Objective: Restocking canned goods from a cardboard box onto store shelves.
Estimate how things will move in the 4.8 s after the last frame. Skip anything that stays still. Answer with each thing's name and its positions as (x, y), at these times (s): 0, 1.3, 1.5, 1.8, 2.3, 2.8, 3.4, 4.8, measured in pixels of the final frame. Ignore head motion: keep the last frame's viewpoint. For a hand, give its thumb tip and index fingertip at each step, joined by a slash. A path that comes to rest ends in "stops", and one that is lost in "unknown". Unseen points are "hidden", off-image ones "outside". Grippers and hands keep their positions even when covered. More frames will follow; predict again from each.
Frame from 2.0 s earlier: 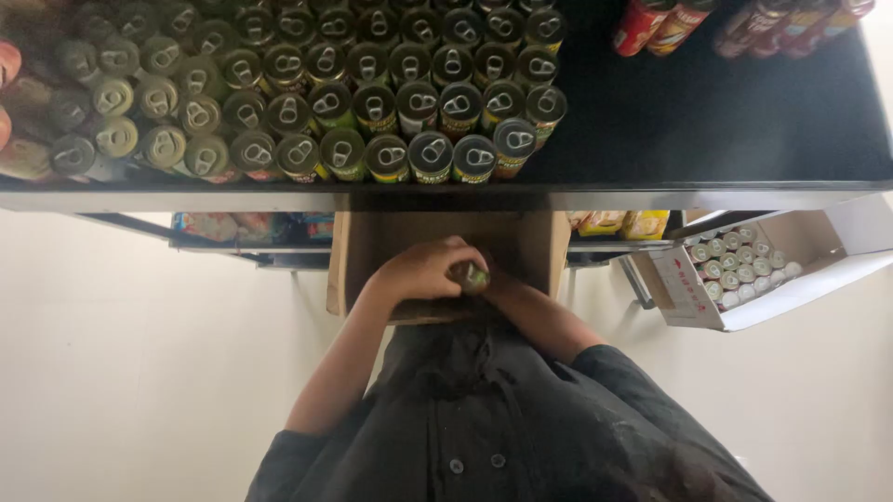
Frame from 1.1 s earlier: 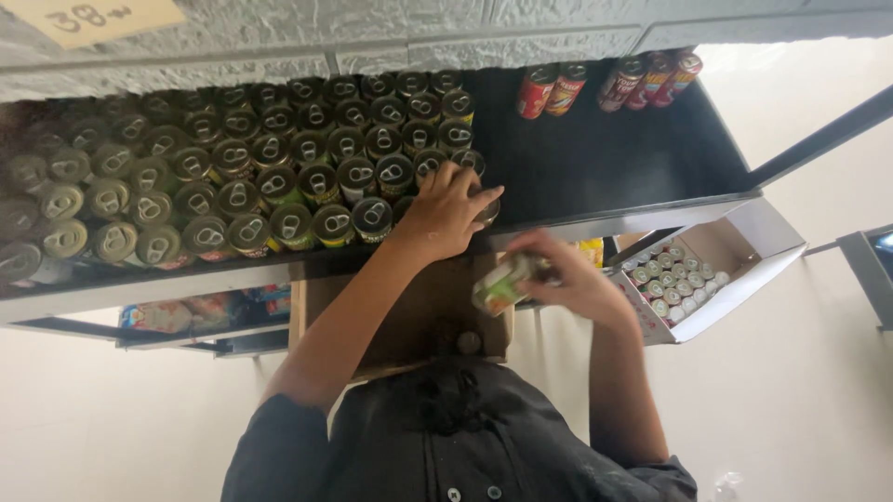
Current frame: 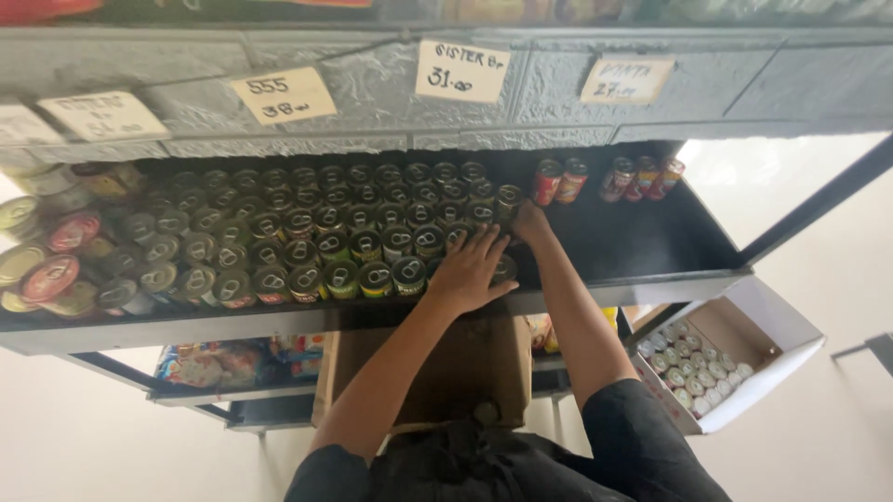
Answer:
green-label pull-tab can: (508, 201) hidden hidden hidden hidden hidden hidden (492, 179)
green-label pull-tab can: hidden hidden hidden hidden hidden hidden (444, 376) (528, 230)
green-label pull-tab can: hidden hidden hidden hidden hidden hidden (412, 353) (445, 341)
green-label pull-tab can: hidden hidden hidden hidden hidden hidden (464, 395) (422, 375)
left hand: (515, 287)/(502, 236) (447, 421)/(442, 403) (446, 420)/(438, 417) (449, 412)/(439, 409) (464, 388)/(454, 371) (458, 401)/(445, 371) (410, 357)/(399, 344) (455, 350)/(444, 318)
right hand: (504, 217)/(507, 207) (458, 335)/(460, 316) (458, 339)/(461, 327) (455, 375)/(458, 360) (464, 395)/(464, 374) (464, 406)/(456, 394) (455, 361)/(454, 368) (522, 242)/(532, 213)

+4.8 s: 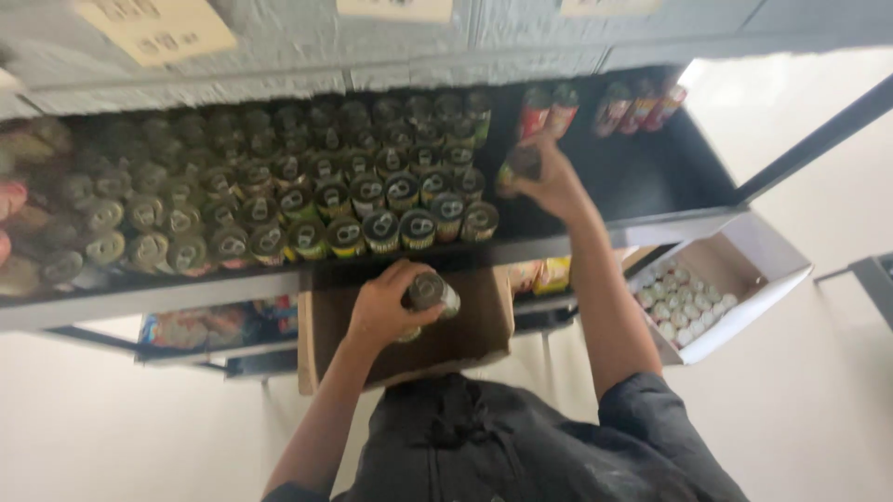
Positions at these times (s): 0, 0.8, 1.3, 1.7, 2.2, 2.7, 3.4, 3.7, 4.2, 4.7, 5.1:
green-label pull-tab can: (519, 167) (493, 138) (490, 131) (490, 131) (490, 131) (490, 131) (490, 131) (490, 131) (490, 131) hidden hidden
green-label pull-tab can: (431, 294) (467, 276) (484, 221) (510, 163) (489, 162) (490, 153) (490, 153) (490, 153) (490, 153) hidden hidden
green-label pull-tab can: (409, 330) (445, 319) (463, 277) (452, 295) (445, 283) (510, 192) (501, 181) (503, 183) (498, 190) stops
Nature's Spring cardboard box: (405, 329) (405, 329) (405, 329) (405, 329) (405, 329) (405, 329) (405, 329) (407, 326) (400, 332) (374, 366) (401, 411)
left hand: (443, 303)/(429, 270) (476, 282)/(462, 251) (470, 220)/(455, 199) (432, 229)/(432, 225) (409, 227)/(415, 228) (425, 209)/(433, 213) (458, 370)/(455, 351) (459, 370)/(466, 351) (455, 382)/(457, 365) (388, 494)/(393, 455) outside
right hand: (514, 181)/(524, 147) (496, 148)/(508, 117) (494, 225)/(488, 203) (506, 175)/(516, 142) (504, 178)/(511, 150) (521, 207)/(528, 171) (508, 199)/(516, 179) (517, 195)/(522, 179) (494, 332)/(510, 313) (478, 430)/(497, 406) outside

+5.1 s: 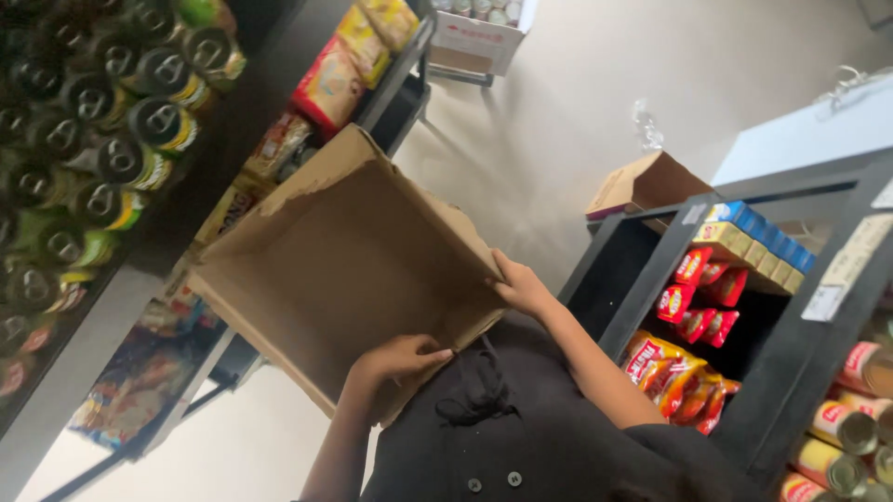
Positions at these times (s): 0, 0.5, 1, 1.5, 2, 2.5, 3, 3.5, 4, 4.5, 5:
Nature's Spring cardboard box: (349, 276) (492, 213) (625, 95) outside outside outside outside outside outside outside outside
left hand: (449, 353)/(437, 351) (520, 312)/(502, 314) (555, 205)/(546, 184) (564, 97)/(558, 91) outside outside/(536, 5) outside outside outside outside outside
right hand: (488, 279)/(491, 250) (577, 266)/(587, 241) (641, 192)/(654, 185) (726, 88)/(741, 80) outside outside outside outside outside outside outside

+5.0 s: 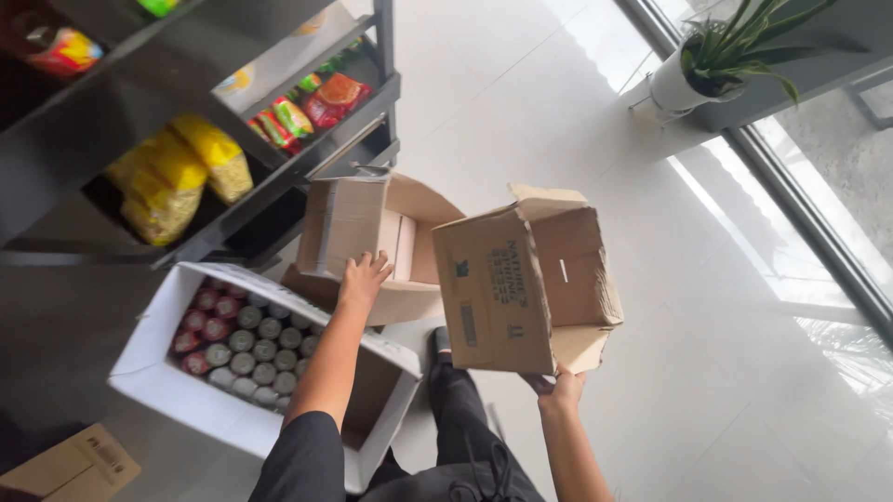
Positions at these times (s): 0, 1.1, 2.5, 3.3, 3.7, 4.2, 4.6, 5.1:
Nature's Spring cardboard box: (526, 286) outside outside outside outside outside outside outside
pale cardboard box with white label: (377, 244) (560, 435) outside outside outside outside stops
left hand: (368, 283)/(383, 266) (569, 468)/(583, 463) outside outside outside outside outside outside
right hand: (555, 364)/(574, 357) (746, 415)/(791, 429) outside outside outside outside outside outside

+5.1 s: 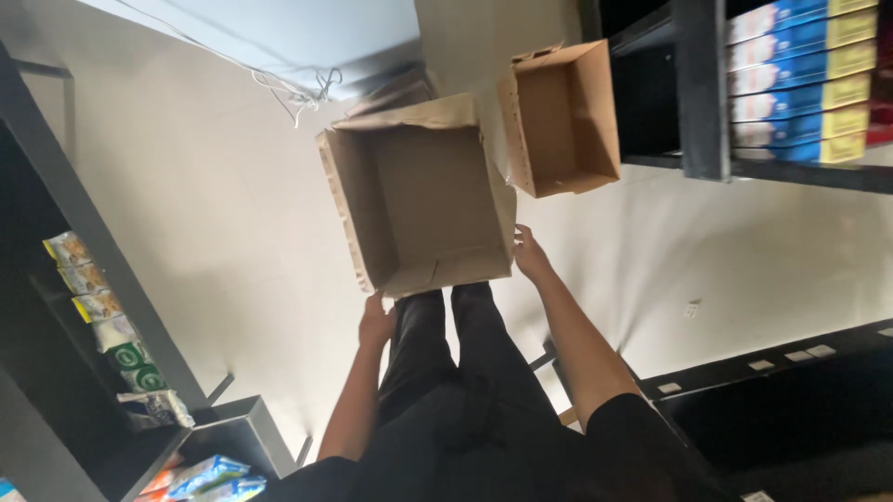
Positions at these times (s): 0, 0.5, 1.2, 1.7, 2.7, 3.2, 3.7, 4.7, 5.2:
Nature's Spring cardboard box: (419, 198) (418, 205) (412, 154) (412, 171) (424, 161) (433, 158) stops
cardboard box with purple print: (561, 120) (561, 120) (572, 158) (589, 288) (352, 258) (399, 216) (377, 246) (389, 199) (385, 205)
left hand: (390, 305)/(378, 288) (425, 292)/(433, 274) (423, 257)/(422, 240) (436, 284)/(436, 271) (329, 263)/(336, 253) (348, 230)/(337, 225) (329, 291)/(323, 268) (362, 255)/(324, 232) (349, 234)/(308, 226)
right hand: (515, 243)/(518, 225) (542, 221)/(538, 210) (556, 227)/(551, 220) (511, 341)/(501, 338) (350, 358)/(338, 345) (406, 326)/(392, 310) (371, 317)/(370, 311) (414, 297)/(416, 261) (420, 307)/(428, 278)

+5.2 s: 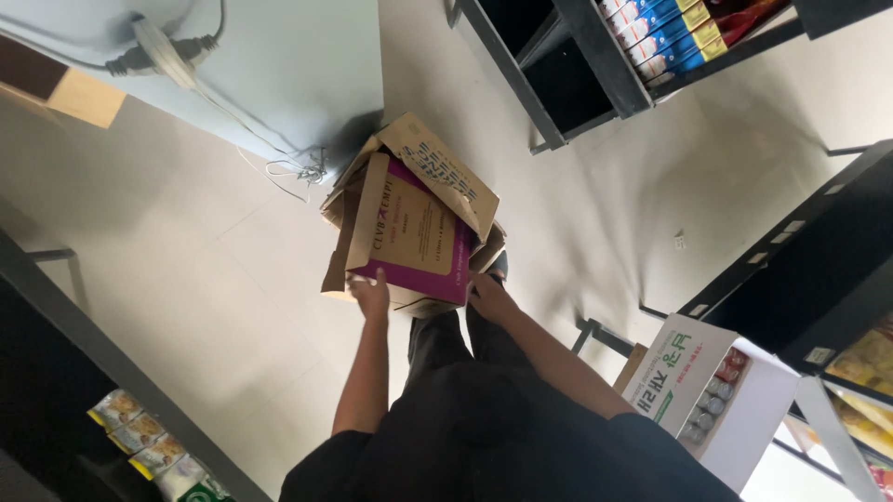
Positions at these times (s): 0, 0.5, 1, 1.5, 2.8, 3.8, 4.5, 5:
left hand: (384, 267)/(346, 278) (449, 304)/(451, 305) (572, 337)/(567, 336) (632, 388)/(622, 382) (793, 290)/(783, 286) outside/(886, 234) outside (803, 329)/(801, 334)
right hand: (468, 296)/(464, 271) (493, 312)/(491, 293) (588, 354)/(586, 343) (671, 467)/(670, 460) (757, 337)/(760, 334) outside (892, 271)/(890, 270) (717, 409)/(721, 414)

